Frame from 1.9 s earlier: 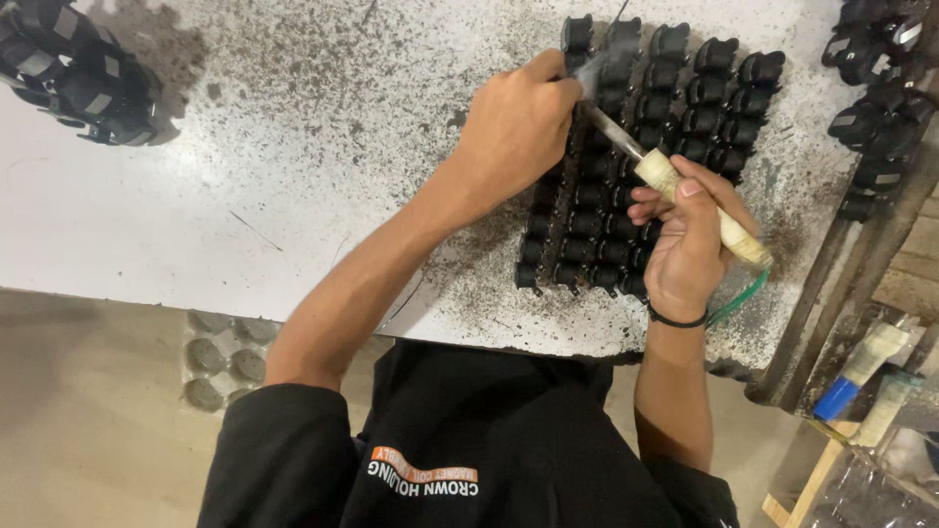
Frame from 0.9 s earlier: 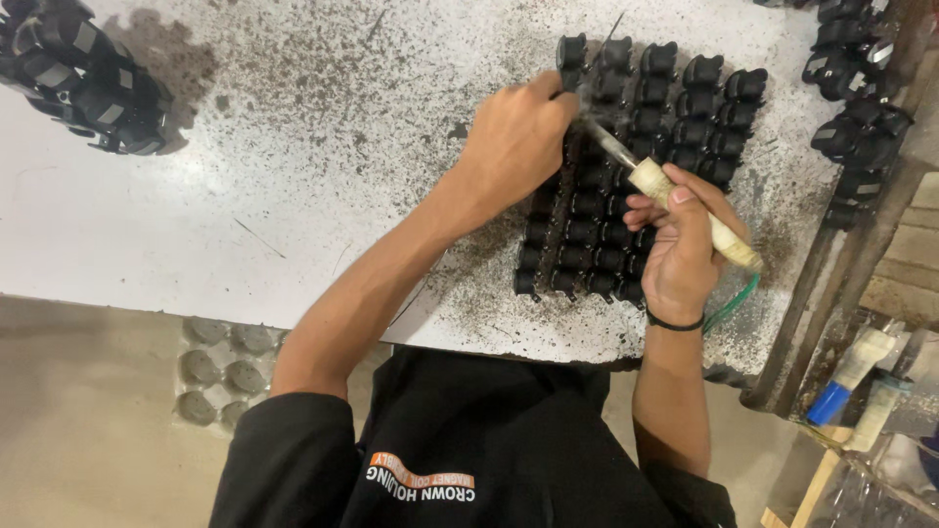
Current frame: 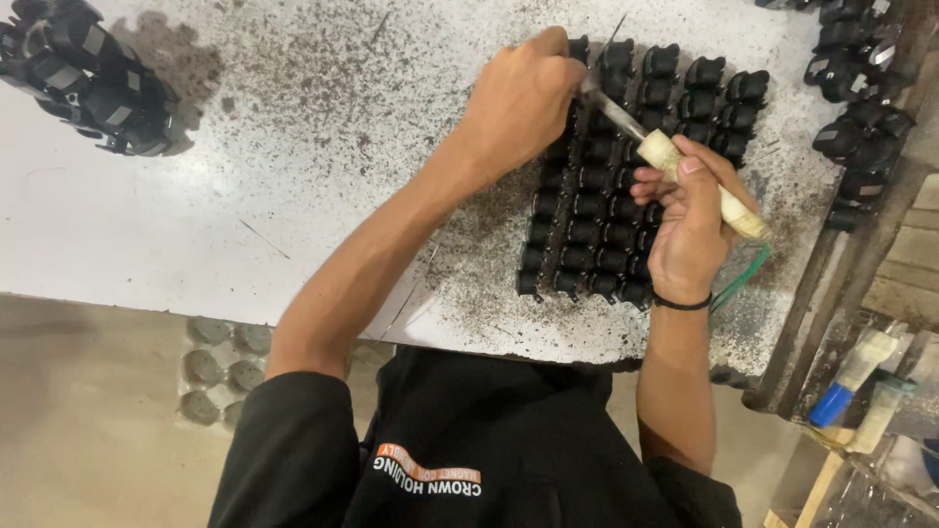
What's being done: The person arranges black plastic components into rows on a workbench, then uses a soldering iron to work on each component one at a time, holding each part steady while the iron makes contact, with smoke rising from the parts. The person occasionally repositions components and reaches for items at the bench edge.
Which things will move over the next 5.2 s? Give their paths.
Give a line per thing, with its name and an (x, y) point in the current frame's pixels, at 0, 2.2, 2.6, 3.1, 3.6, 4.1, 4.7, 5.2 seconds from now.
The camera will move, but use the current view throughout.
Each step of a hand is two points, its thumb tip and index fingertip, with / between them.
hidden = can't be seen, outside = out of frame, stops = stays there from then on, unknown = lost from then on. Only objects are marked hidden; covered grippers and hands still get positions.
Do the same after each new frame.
soldering iron with cream handle: (675, 161) hidden (778, 153) (694, 106) (690, 116) (695, 112) (688, 114) (679, 141)

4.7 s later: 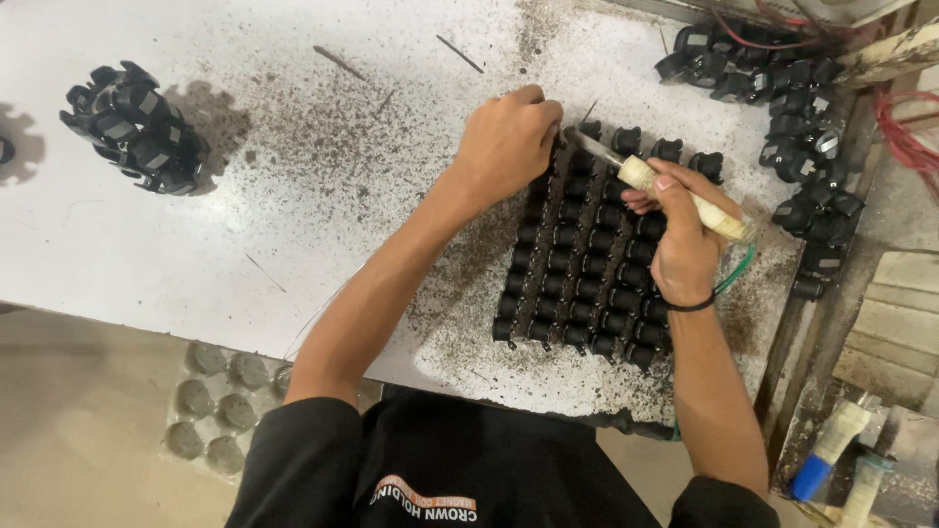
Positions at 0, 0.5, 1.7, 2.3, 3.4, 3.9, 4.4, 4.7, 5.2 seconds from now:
soldering iron with cream handle: (657, 186) (650, 209) (679, 199) (689, 199) (678, 227) (676, 227) (674, 231) (675, 231) (682, 227)
left hand: (550, 123)/(547, 126) (538, 158)/(543, 154) (569, 133)/(578, 130) (575, 141)/(572, 141) (567, 161)/(580, 155) (573, 156)/(573, 159) (577, 160)/(574, 164) (572, 156)/(576, 157) (569, 160)/(579, 158)
right hand: (665, 179)/(654, 164) (661, 204)/(651, 186) (687, 192)/(679, 175) (700, 192)/(688, 178) (689, 223)/(683, 205) (687, 222)/(679, 205) (686, 223)/(679, 207) (687, 224)/(680, 206) (694, 223)/(685, 205)

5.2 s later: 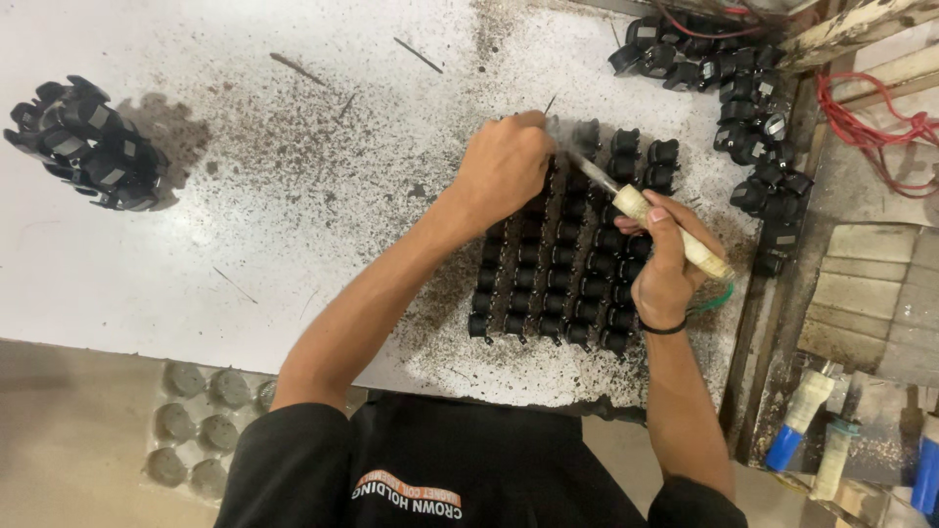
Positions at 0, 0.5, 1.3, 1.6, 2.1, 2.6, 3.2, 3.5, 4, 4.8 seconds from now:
soldering iron with cream handle: (647, 214) (692, 222) (641, 237) (640, 240) (643, 244) (643, 247) (694, 257) (640, 266) stops
left hand: (534, 155)/(544, 153) (542, 143)/(547, 133) (540, 175)/(540, 174) (542, 179)/(542, 178) (539, 181)/(548, 181) (531, 181)/(543, 180) (529, 173)/(530, 167) (522, 203)/(537, 199) (530, 205)/(536, 206) (533, 210)/(539, 208)
right hand: (658, 209)/(649, 192) (694, 217)/(684, 197) (652, 234)/(640, 218) (650, 236)/(642, 217) (654, 240)/(645, 223) (658, 241)/(650, 222) (697, 257)/(689, 235) (646, 263)/(640, 244) (651, 268)/(643, 251) (655, 271)/(650, 254)

